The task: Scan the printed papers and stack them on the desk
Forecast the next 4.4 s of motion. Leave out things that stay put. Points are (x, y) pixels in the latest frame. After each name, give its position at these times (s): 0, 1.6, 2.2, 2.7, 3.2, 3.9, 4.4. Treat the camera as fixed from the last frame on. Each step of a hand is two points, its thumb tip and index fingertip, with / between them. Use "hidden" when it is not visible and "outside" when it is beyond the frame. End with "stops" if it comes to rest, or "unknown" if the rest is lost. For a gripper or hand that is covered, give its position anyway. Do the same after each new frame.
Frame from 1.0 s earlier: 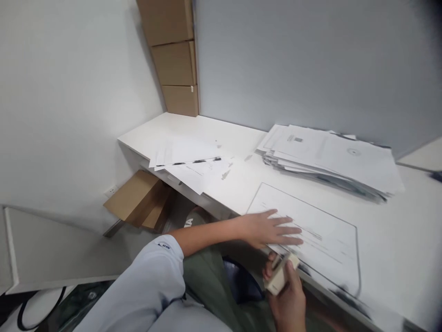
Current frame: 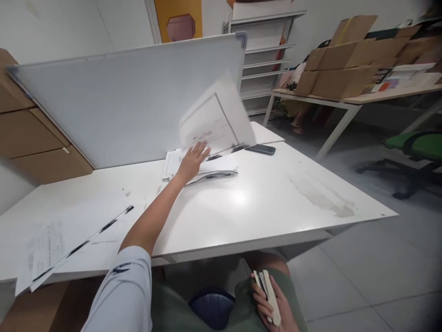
cream stapler: (267, 296) (245, 329) (227, 280) (228, 299) (236, 299) (242, 305) (248, 313)
sheet with black border: (215, 122) (195, 165) stops
mostly blank sheet with printed strip: (75, 231) (122, 237) (202, 231) (201, 239) (209, 245) (224, 252) (205, 218)
left hand: (198, 159)/(209, 149) (154, 232)/(153, 226) (207, 254)/(220, 246) (211, 261)/(221, 254) (219, 279)/(227, 268) (205, 268)/(214, 252) (170, 222)/(182, 198)
right hand: (268, 278)/(257, 278) (234, 307)/(233, 309) (218, 261)/(214, 270) (219, 266)/(215, 279) (228, 264)/(219, 294) (236, 275)/(232, 290) (241, 291)/(231, 284)

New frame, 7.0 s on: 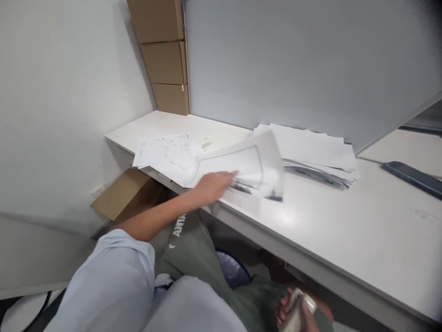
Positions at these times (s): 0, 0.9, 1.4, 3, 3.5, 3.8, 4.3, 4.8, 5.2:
cream stapler: (297, 312) (284, 269) (283, 268) hidden hidden hidden outside (309, 318) (304, 277)
sheet with black border: (238, 168) (286, 218) (286, 217) (317, 142) (315, 136) stops
small printed invoice slip: (168, 149) (168, 149) (168, 149) (168, 149) (168, 149) (173, 143) (201, 148) (289, 205) (302, 214)
left hand: (232, 181)/(238, 171) (269, 243)/(292, 241) (272, 243)/(297, 240) (281, 158)/(289, 147) (187, 159)/(184, 149) (184, 150)/(188, 144) (205, 148)/(204, 149) (290, 224)/(290, 226) (289, 231)/(311, 231)
right hand: (298, 297)/(289, 291) (288, 252)/(268, 262) (289, 252)/(272, 263) unknown

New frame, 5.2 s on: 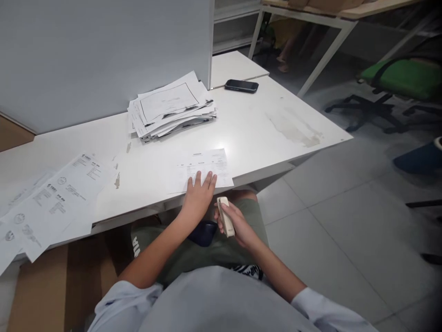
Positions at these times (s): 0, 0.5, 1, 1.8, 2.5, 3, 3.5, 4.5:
cream stapler: (226, 217) (224, 212) (227, 208) (244, 233) (248, 227) (239, 229) (203, 232) (208, 229)
small printed invoice slip: (203, 171) (202, 177) (201, 177) (100, 33) (172, 107) stops
printed sheet with logos and text blocks: (62, 198) (62, 198) (62, 198) (62, 198) (62, 198) (54, 207) (159, 193) (167, 196)
left hand: (205, 190)/(215, 176) (211, 197)/(221, 183) (212, 196)/(220, 183) (124, 109)/(114, 54) (132, 169)/(128, 152) (85, 206)/(88, 210) (184, 213)/(188, 204) (183, 216)/(199, 204)
right hand: (221, 202)/(216, 204) (219, 197)/(217, 205) (222, 191)/(220, 202) (239, 217)/(231, 223) (244, 213)/(238, 219) (235, 217)/(229, 222) (195, 220)/(191, 222) (201, 209)/(200, 229)

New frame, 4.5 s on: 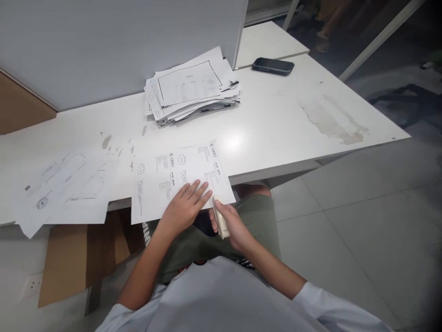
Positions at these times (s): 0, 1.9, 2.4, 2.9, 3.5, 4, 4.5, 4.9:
cream stapler: (220, 219) (215, 234) (215, 237) (219, 242) (217, 241) (217, 237) (216, 210) (224, 202)
printed sheet with logos and text blocks: (181, 182) (184, 86) stops
printed form with round stamp: (54, 187) (54, 187) (54, 187) (54, 187) (22, 205) (17, 172) (171, 170) (186, 167)
right hand: (215, 198)/(212, 218) (204, 217)/(204, 233) (209, 221)/(205, 236) (208, 230)/(208, 241) (208, 227)/(205, 239) (208, 222)/(204, 234) (217, 198)/(205, 201) (219, 188)/(212, 191)

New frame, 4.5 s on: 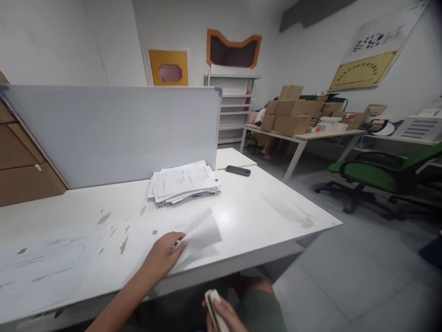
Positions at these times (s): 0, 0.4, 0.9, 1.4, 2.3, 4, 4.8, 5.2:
cream stapler: (216, 312) (224, 297) (222, 298) (215, 321) (215, 328) (243, 331) outside outside
printed form with round stamp: (181, 244) (188, 244) (189, 246) (188, 251) (190, 252) (185, 178) (192, 178) (192, 178)
printed form with round stamp: (45, 267) (45, 267) (45, 267) (45, 267) (45, 267) (45, 267) (103, 264) (122, 262)
left hand: (182, 240)/(184, 236) (198, 284)/(206, 252) (196, 284)/(210, 265) (195, 293)/(207, 283) (192, 310)/(204, 303) (193, 191)/(196, 183) unknown
right hand: (216, 290)/(202, 298) (217, 274)/(210, 281) (214, 269)/(209, 282) (207, 291)/(204, 304) (211, 296)/(202, 308) (241, 305)/(229, 318) (229, 306)/(218, 321) outside

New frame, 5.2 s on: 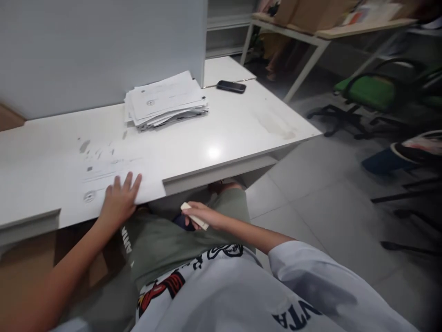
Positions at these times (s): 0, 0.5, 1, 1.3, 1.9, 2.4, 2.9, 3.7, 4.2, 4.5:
cream stapler: (195, 217) (193, 204) (200, 198) (209, 179) (210, 98) (232, 142) (239, 140) (240, 141) (245, 150) (233, 142)
printed form with round stamp: (113, 184) (154, 178) (159, 181) (161, 171) outside (164, 94) (161, 90) (132, 81) (92, 186) (84, 185)
left hand: (135, 200)/(140, 177) (176, 189)/(187, 174) (184, 186)/(196, 174) (183, 173)/(200, 158) (101, 9)/outside (177, 112)/(179, 102) (173, 107)/(174, 104) (118, 83)/(119, 59) (87, 199)/(102, 180) (93, 197)/(96, 182)
right hand: (181, 212)/(184, 216) (186, 191)/(182, 198) (196, 179)/(190, 190) (207, 158)/(197, 170) (211, 74)/(198, 93) (223, 132)/(223, 139) (235, 128)/(229, 136) (238, 129)/(231, 137) (242, 136)/(240, 143) (230, 125)/(230, 135)

